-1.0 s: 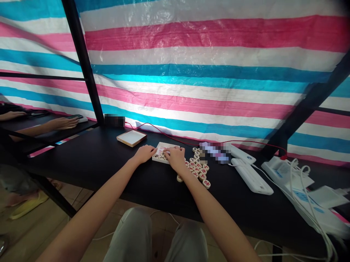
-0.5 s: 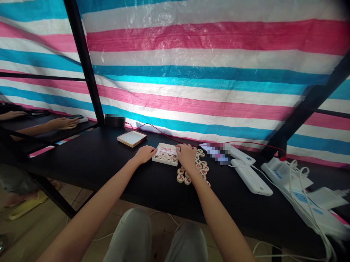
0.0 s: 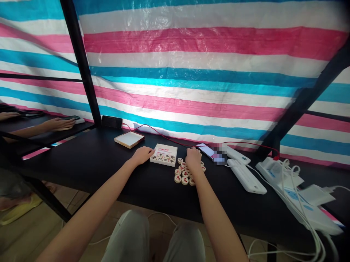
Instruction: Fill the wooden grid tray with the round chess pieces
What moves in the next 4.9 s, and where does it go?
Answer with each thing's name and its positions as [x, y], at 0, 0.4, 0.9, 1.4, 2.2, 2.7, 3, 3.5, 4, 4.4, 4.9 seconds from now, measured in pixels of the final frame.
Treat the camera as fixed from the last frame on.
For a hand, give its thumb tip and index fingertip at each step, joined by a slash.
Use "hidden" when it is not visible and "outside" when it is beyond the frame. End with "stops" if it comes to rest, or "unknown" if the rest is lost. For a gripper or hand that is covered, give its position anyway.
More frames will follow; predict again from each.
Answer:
round wooden chess piece: hidden [190, 152] [182, 156] [177, 149] [157, 151] [159, 151] [159, 155] stops
round wooden chess piece: hidden hidden hidden hidden hidden hidden hidden [188, 152] [174, 151] stops
right hand: [191, 155]/[188, 153] [191, 154]/[188, 154] [181, 157]/[181, 156] [176, 148]/[173, 148] [157, 148]/[158, 152] [161, 147]/[161, 148] [186, 150]/[185, 147] [186, 155]/[187, 152] [173, 150]/[172, 149] [173, 150]/[173, 150] [173, 149]/[175, 151]

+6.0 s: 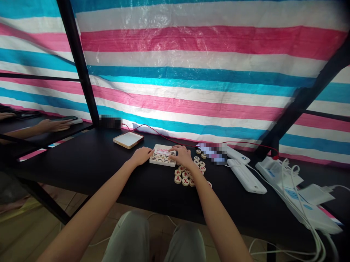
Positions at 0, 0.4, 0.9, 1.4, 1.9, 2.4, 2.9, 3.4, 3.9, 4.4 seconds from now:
round wooden chess piece: [199, 151] [199, 151] [197, 151] [196, 150] [186, 148] [174, 150] [171, 150] [171, 151] [169, 152] [168, 153]
right hand: [170, 156]/[169, 152] [169, 159]/[167, 151] [186, 148]/[185, 143] [195, 154]/[191, 152] [186, 149]/[185, 147] [172, 149]/[173, 149] [170, 147]/[172, 149] [169, 148]/[171, 150] [168, 149]/[170, 151] [168, 151]/[168, 154]

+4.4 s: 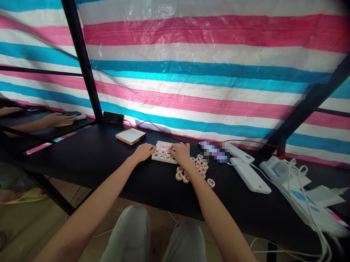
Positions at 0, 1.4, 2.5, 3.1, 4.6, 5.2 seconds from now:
round wooden chess piece: hidden [201, 152] [188, 146] [165, 147] stops
round wooden chess piece: hidden hidden hidden [190, 155] [189, 153] [183, 150]
right hand: [170, 148]/[170, 151] [195, 151]/[192, 150] [188, 146]/[188, 148] [164, 146]/[167, 148] [191, 154]/[190, 153] [183, 150]/[184, 151]

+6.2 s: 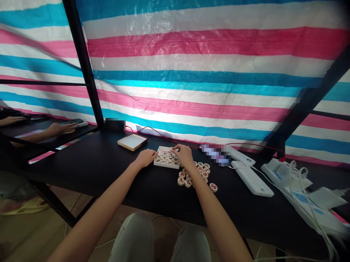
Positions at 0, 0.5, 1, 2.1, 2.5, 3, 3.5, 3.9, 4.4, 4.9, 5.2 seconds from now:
round wooden chess piece: [173, 150] [161, 150] [162, 152] [162, 153] [162, 153] [162, 153] [162, 153] hidden hidden hidden hidden
right hand: [172, 149]/[173, 150] [160, 150]/[162, 150] [161, 151]/[162, 151] [163, 152]/[160, 152] [162, 151]/[160, 152] [188, 149]/[186, 148] [183, 157]/[182, 156] [182, 169]/[181, 163] [183, 161]/[184, 158] stops

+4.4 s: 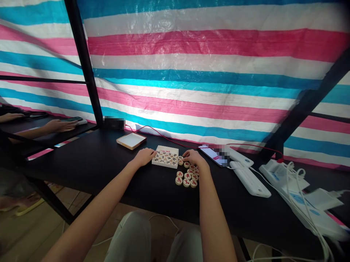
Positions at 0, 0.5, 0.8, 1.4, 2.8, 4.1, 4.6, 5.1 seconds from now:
round wooden chess piece: [181, 159] [180, 159] [181, 159] [183, 151] [176, 150] stops
right hand: [182, 161]/[182, 158] [181, 162]/[181, 159] [181, 162]/[181, 158] [182, 151]/[182, 152] [176, 148]/[176, 148] [177, 148]/[176, 150] stops

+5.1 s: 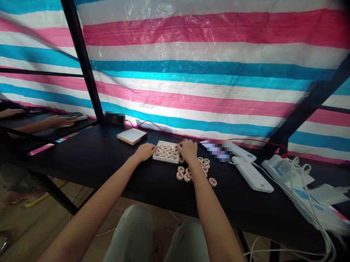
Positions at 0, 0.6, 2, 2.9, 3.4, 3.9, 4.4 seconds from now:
round wooden chess piece: [188, 159] [188, 159] [174, 143] [172, 146] stops
right hand: [178, 144]/[179, 147] [191, 157]/[190, 152] [173, 144]/[174, 141] [172, 145]/[173, 144] [174, 146]/[173, 145] stops

